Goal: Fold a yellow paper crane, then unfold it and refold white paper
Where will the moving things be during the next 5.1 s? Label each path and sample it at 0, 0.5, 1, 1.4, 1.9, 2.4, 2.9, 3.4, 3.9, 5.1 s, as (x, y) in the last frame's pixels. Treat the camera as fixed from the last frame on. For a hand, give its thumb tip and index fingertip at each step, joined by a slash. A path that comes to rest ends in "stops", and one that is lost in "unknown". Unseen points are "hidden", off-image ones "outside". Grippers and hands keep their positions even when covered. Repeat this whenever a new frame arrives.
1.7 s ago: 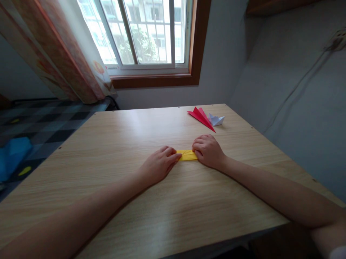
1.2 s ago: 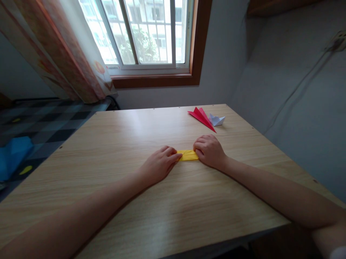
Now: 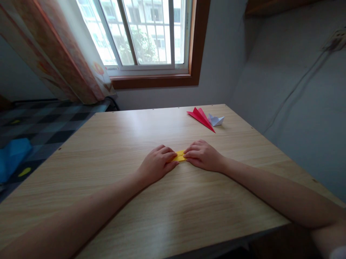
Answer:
yellow folded origami paper: (182, 156) (182, 155) (182, 145) (176, 141) (173, 133) (181, 133) (178, 136) (180, 133) (183, 138) (181, 143)
left hand: (178, 162)/(178, 159) (177, 161)/(179, 160) (172, 152)/(167, 135) (177, 153)/(174, 154) (176, 142)/(170, 143) (181, 146)/(178, 143) (181, 145)/(177, 143) (187, 148)/(182, 145) (184, 144)/(183, 143) (182, 146)/(185, 147)
right hand: (187, 159)/(185, 160) (189, 158)/(187, 159) (193, 146)/(192, 147) (189, 143)/(188, 145) (180, 144)/(182, 146) (184, 147)/(184, 148) (186, 148)/(184, 145) (185, 148)/(186, 145) (185, 144)/(185, 142) (182, 148)/(180, 140)

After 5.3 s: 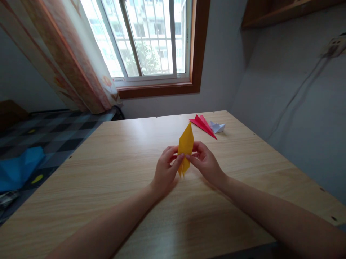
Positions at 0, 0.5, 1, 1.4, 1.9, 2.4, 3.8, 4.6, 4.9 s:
yellow folded origami paper: (185, 149) (186, 154) (186, 158) (185, 155) (184, 155) (179, 152) (171, 146) stops
left hand: (185, 154)/(186, 150) (186, 154)/(183, 156) (186, 156)/(187, 159) (187, 158)/(188, 165) (188, 157)/(190, 162) (185, 156)/(186, 157) (180, 150)/(179, 151) stops
right hand: (186, 155)/(187, 146) (186, 154)/(189, 152) (186, 154)/(191, 155) (186, 153)/(187, 155) (185, 154)/(184, 162) (183, 161)/(185, 167) (183, 165)/(189, 171) (182, 169)/(188, 172) (181, 169)/(189, 172)

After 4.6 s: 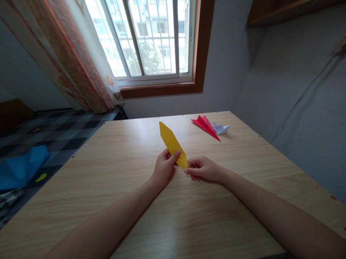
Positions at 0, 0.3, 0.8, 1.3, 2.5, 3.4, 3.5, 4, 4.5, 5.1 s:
yellow folded origami paper: (173, 146) (173, 146) (176, 148) (186, 157) (189, 157) (189, 156) stops
left hand: (181, 152)/(180, 152) (181, 152)/(179, 152) (184, 155)/(183, 156) (193, 164)/(194, 166) (191, 163)/(195, 170) (191, 163)/(191, 170) (191, 164)/(192, 169) (190, 163)/(192, 166) (190, 162)/(191, 165) (187, 161)/(192, 163)
right hand: (184, 172)/(190, 174) (183, 172)/(191, 175) (185, 162)/(190, 172) (187, 158)/(186, 165) (189, 154)/(189, 162) (190, 153)/(193, 147) (190, 154)/(193, 147) (189, 157)/(188, 153) (189, 158)/(188, 156) (193, 159)/(187, 160)

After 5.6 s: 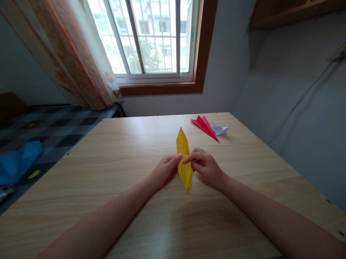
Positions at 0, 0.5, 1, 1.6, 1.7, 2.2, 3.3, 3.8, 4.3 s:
yellow folded origami paper: (184, 158) (183, 159) (184, 160) (185, 161) (185, 161) (182, 156) (182, 149) (181, 154) (186, 160)
left hand: (185, 156)/(189, 163) (186, 159)/(188, 165) (188, 161)/(189, 167) (186, 160)/(188, 167) (186, 159)/(188, 166) (182, 155)/(183, 161) (183, 157)/(183, 162) (181, 154)/(181, 159) (187, 161)/(184, 169)
right hand: (191, 162)/(184, 164) (193, 159)/(190, 159) (186, 156)/(189, 165) (186, 158)/(187, 165) (186, 157)/(186, 165) (186, 157)/(191, 165) (186, 157)/(190, 166) (185, 161)/(191, 170) (186, 158)/(187, 167)

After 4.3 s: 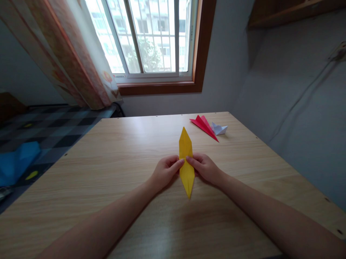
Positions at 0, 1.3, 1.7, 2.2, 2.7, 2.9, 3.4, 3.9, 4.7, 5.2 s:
yellow folded origami paper: (186, 160) (192, 147) (187, 165) (182, 162) (183, 160) (183, 157) (181, 149) (183, 150) (183, 150) (185, 153)
left hand: (187, 161)/(184, 169) (184, 156)/(182, 170) (176, 151)/(183, 161) (180, 155)/(182, 158) (181, 156)/(182, 158) (182, 157)/(183, 159) (184, 158)/(185, 162) (179, 153)/(185, 164) (188, 161)/(187, 164) (187, 162)/(187, 167)
right hand: (185, 158)/(186, 167) (194, 149)/(193, 150) (192, 158)/(186, 156) (190, 161)/(182, 159) (189, 162)/(185, 162) (190, 160)/(185, 160) (187, 158)/(186, 157) (186, 157)/(189, 158) (187, 158)/(191, 154) (187, 154)/(187, 157)

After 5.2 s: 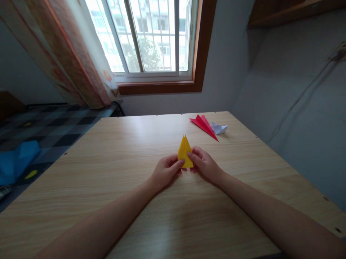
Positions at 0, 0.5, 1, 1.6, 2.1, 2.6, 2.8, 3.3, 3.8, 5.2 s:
yellow folded origami paper: (185, 153) (185, 155) (185, 159) (189, 169) (190, 174) (191, 161) (184, 152) (186, 149) (182, 146) (184, 149)
left hand: (187, 161)/(187, 166) (184, 157)/(186, 167) (184, 159)/(182, 167) (188, 167)/(182, 176) (189, 169)/(181, 178) (191, 166)/(188, 173) (186, 159)/(186, 165) (186, 158)/(185, 164) (182, 153)/(183, 159) (184, 157)/(181, 157)
right hand: (187, 153)/(187, 156) (186, 156)/(187, 164) (185, 160)/(184, 166) (187, 156)/(190, 164) (189, 153)/(194, 162) (191, 149)/(193, 157) (186, 157)/(186, 161) (188, 153)/(188, 162) (187, 156)/(187, 161) (185, 159)/(186, 158)

